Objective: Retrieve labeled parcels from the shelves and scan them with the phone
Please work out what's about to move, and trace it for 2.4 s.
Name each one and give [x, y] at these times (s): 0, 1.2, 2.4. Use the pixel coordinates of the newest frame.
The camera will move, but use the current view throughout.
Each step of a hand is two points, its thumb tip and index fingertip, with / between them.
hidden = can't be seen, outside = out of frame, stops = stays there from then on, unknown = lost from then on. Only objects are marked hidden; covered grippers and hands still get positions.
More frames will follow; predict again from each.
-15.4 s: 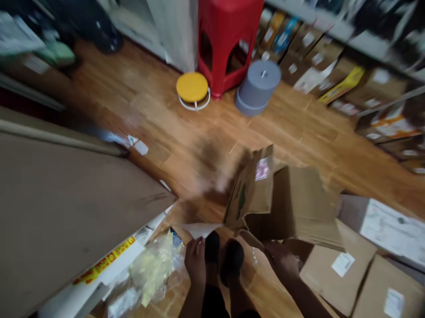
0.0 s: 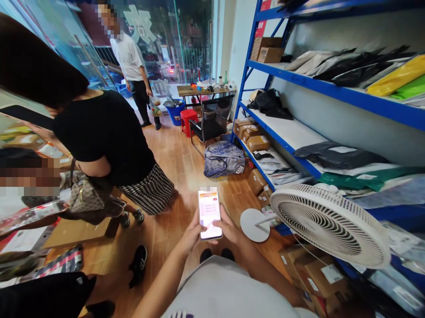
right hand: [214, 223]/[211, 206] [222, 199]/[216, 205] [216, 233]/[211, 211]

